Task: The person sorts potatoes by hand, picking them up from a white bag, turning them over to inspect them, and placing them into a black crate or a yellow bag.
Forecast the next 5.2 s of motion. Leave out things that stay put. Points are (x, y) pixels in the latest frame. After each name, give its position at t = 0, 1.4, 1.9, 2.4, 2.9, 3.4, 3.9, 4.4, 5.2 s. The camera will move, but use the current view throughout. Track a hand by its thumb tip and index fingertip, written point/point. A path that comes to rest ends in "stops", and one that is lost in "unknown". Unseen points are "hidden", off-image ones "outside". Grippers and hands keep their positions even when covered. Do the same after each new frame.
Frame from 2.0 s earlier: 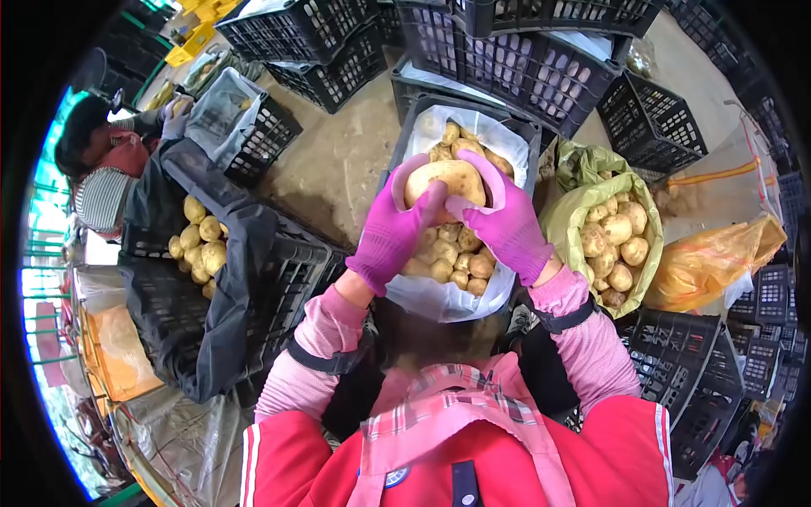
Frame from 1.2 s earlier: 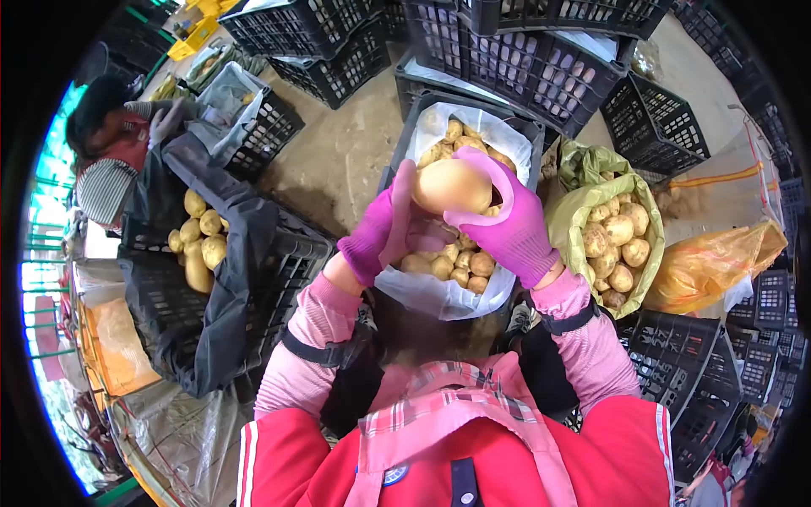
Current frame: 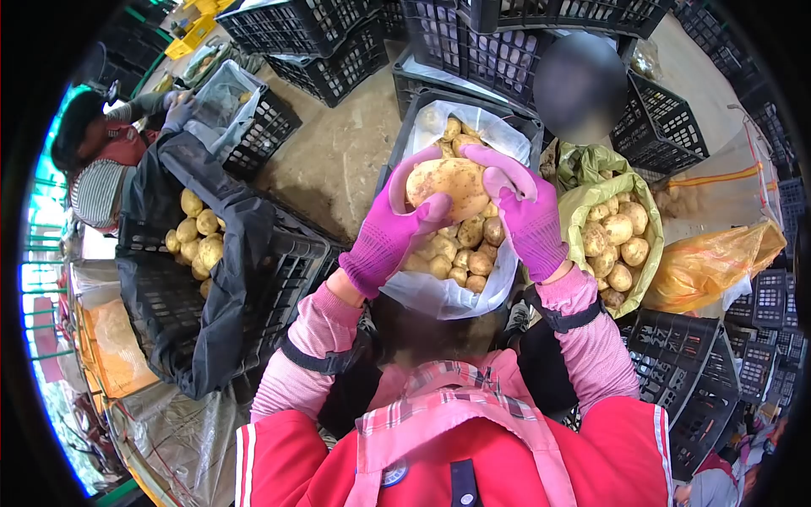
large oval potato: (447, 189) (137, 232) (199, 224) (224, 219) stops
round pale potato: hidden hidden hidden hidden (477, 273) (419, 202) (440, 185) (441, 185) (447, 187)
left hand: (446, 192)/(436, 154) (141, 229)/(129, 213) (199, 229)/(198, 229) (148, 186)/(164, 163) (406, 206)/(402, 194) (376, 190)/(382, 180) (437, 191)/(420, 149) (448, 210)/(425, 155) (427, 180)/(454, 197)
right hand: (486, 172)/(475, 150) (351, 271)/(336, 234) (243, 295)/(209, 280) (451, 175)/(454, 155) (468, 268)/(472, 258) (423, 209)/(415, 175) (467, 186)/(444, 160) (455, 183)/(443, 159) (457, 207)/(449, 149)

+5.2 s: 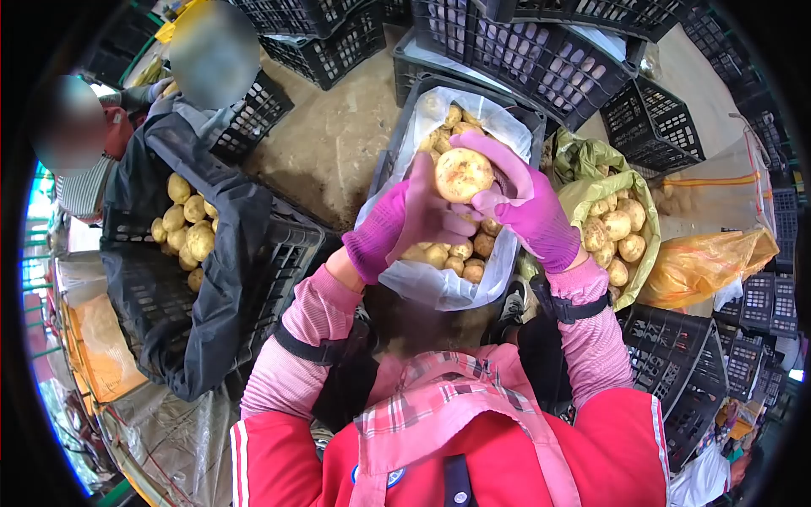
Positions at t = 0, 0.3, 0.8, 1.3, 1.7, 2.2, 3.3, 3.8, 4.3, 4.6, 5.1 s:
round pale potato: (464, 175) (462, 165) (449, 175) (312, 156) (120, 480) hidden hidden hidden hidden hidden hidden
left hand: (442, 167)/(467, 185) (441, 163)/(448, 139) (453, 190)/(441, 157) (301, 165)/(311, 137) (129, 492)/(109, 460) (311, 234)/(335, 177) (360, 185)/(369, 173) (418, 179)/(424, 152) (414, 169)/(441, 193) (412, 171)/(444, 203) (418, 171)/(443, 205)
right hand: (478, 197)/(468, 135) (475, 187)/(472, 137) (473, 173)/(460, 152) (486, 165)/(476, 155) (486, 172)/(480, 163) (529, 179)/(516, 167) (435, 191)/(426, 172) (447, 206)/(442, 154) (461, 192)/(446, 170) (453, 204)/(441, 173) (461, 193)/(443, 169)

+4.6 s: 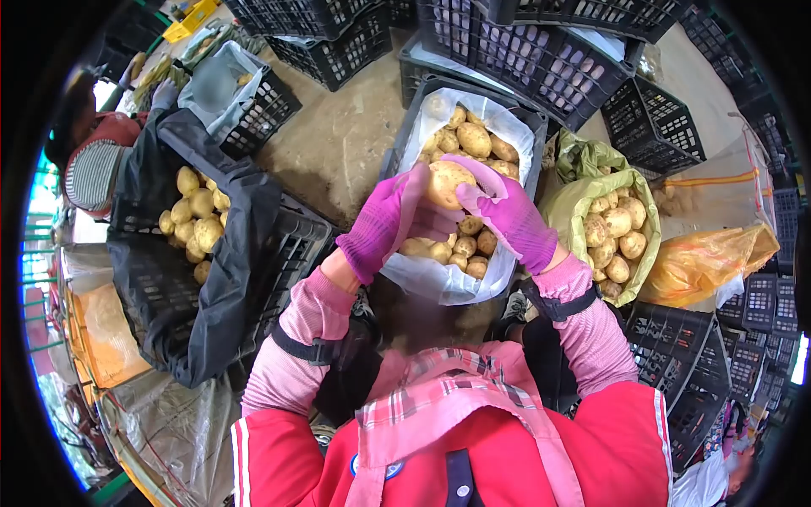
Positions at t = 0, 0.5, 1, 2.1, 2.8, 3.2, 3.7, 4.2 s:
small yellow potato: (449, 184) (453, 180) (453, 175) (457, 176) (676, 187) (646, 183) (616, 180) hidden
small green woven sack: (585, 156) (585, 156) (585, 156) (585, 156) (585, 156) (597, 172) (584, 179) (599, 162)
left hand: (418, 160)/(448, 192) (425, 160)/(447, 194) (421, 161)/(450, 177) (459, 195)/(449, 147) (475, 205)/(472, 194) (438, 175)/(434, 173) (472, 186)/(462, 189) (485, 197)/(477, 193)
right hand: (457, 189)/(446, 163) (464, 178)/(448, 160) (467, 182)/(451, 145) (478, 165)/(464, 149) (681, 177)/(681, 174) (644, 177)/(645, 174) (614, 208)/(622, 196) (638, 184)/(638, 183)

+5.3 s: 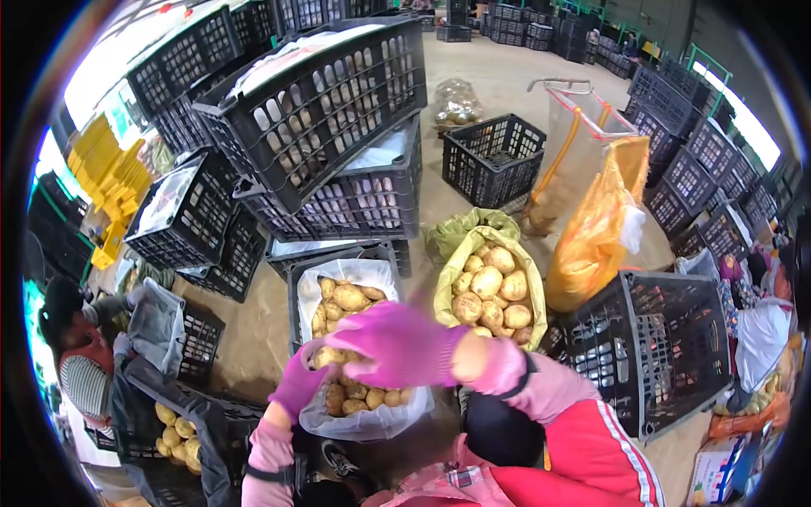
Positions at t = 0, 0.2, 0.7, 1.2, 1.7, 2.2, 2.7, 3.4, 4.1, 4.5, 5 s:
potato with brown patches: (329, 357) (318, 378) (318, 338) (313, 344) (320, 356) (321, 357) (302, 345) (311, 347) (315, 353) (319, 356) (308, 352)
left hand: (335, 368)/(325, 342) (329, 388)/(314, 357) (312, 356)/(329, 349) (293, 350)/(304, 335) (305, 353)/(319, 348) (315, 359)/(327, 357) (294, 350)/(291, 332) (301, 349)/(301, 330) (314, 354)/(304, 342) (313, 354)/(313, 345) (309, 361)/(291, 331)
right hand: (349, 370)/(330, 336) (319, 390)/(310, 351) (316, 347)/(313, 316) (313, 358)/(305, 321) (314, 367)/(301, 339) (317, 366)/(310, 343) (320, 339)/(314, 346) (326, 353)/(325, 339) (329, 367)/(331, 330) (337, 347)/(333, 331) (327, 345)/(318, 339)

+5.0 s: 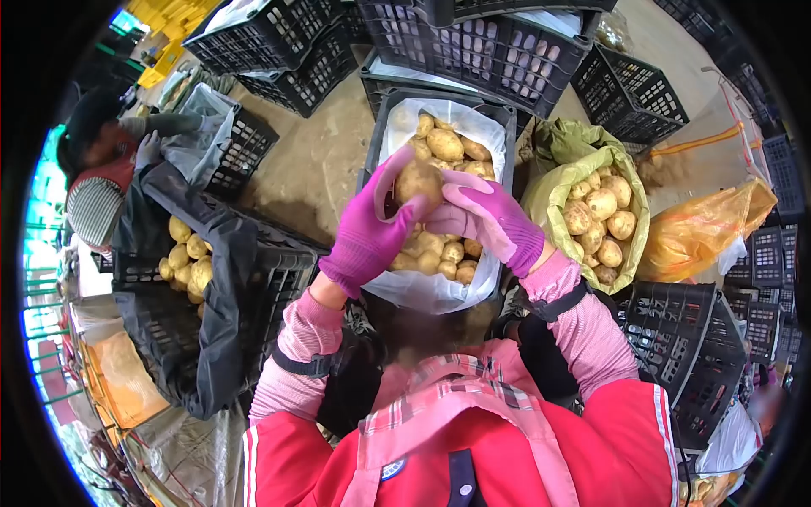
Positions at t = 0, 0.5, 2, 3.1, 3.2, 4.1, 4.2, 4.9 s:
potato with brown patches: (418, 186) (424, 193) (429, 192) (433, 198) (434, 198) (427, 187) stops
left hand: (421, 198)/(405, 152) (426, 204)/(412, 157) (428, 214)/(423, 161) (429, 224)/(443, 169) (429, 224)/(442, 169) (417, 191)/(425, 155) (422, 191)/(421, 162) (431, 203)/(420, 168)
right hand: (452, 186)/(431, 174) (452, 199)/(439, 181) (463, 189)/(446, 175) (456, 191)/(437, 180) (457, 191)/(436, 181) (423, 218)/(434, 159) (424, 219)/(438, 161) (438, 202)/(435, 171)

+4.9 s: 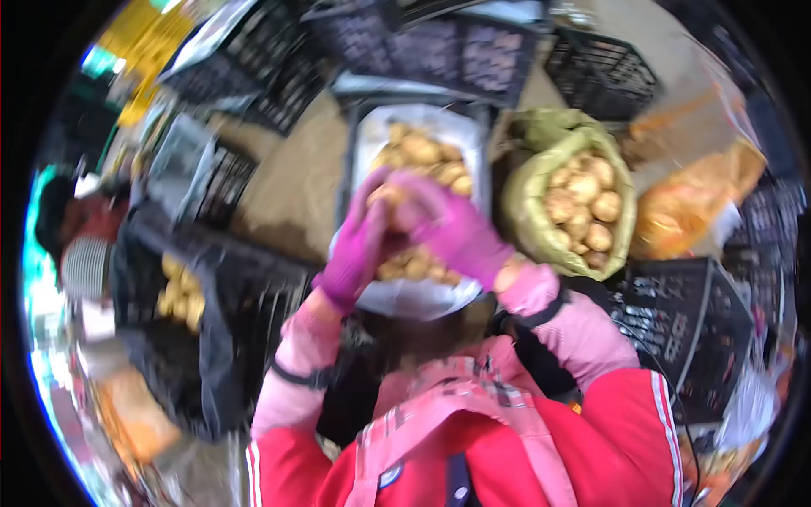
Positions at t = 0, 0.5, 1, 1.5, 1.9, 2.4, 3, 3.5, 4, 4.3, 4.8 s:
potato with brown patches: (389, 200) (390, 210) (392, 206) hidden hidden hidden (391, 205) (377, 211) (386, 206) (387, 205) (384, 213)
left hand: (396, 213)/(385, 179) (381, 211)/(373, 188) (379, 193)/(400, 198) (401, 215)/(395, 185) (449, 202)/(443, 178) (432, 200)/(429, 180) (377, 235)/(395, 176) (375, 228)/(378, 173) (374, 218)/(388, 175) (375, 219)/(387, 180) (390, 227)/(408, 201)
right hand: (402, 212)/(398, 181) (400, 239)/(396, 188) (392, 226)/(394, 189) (380, 230)/(385, 195) (393, 215)/(397, 186) (382, 226)/(385, 201) (406, 204)/(389, 176) (388, 214)/(375, 180) (406, 202)/(388, 182) (405, 200)/(386, 179) (387, 226)/(370, 200)

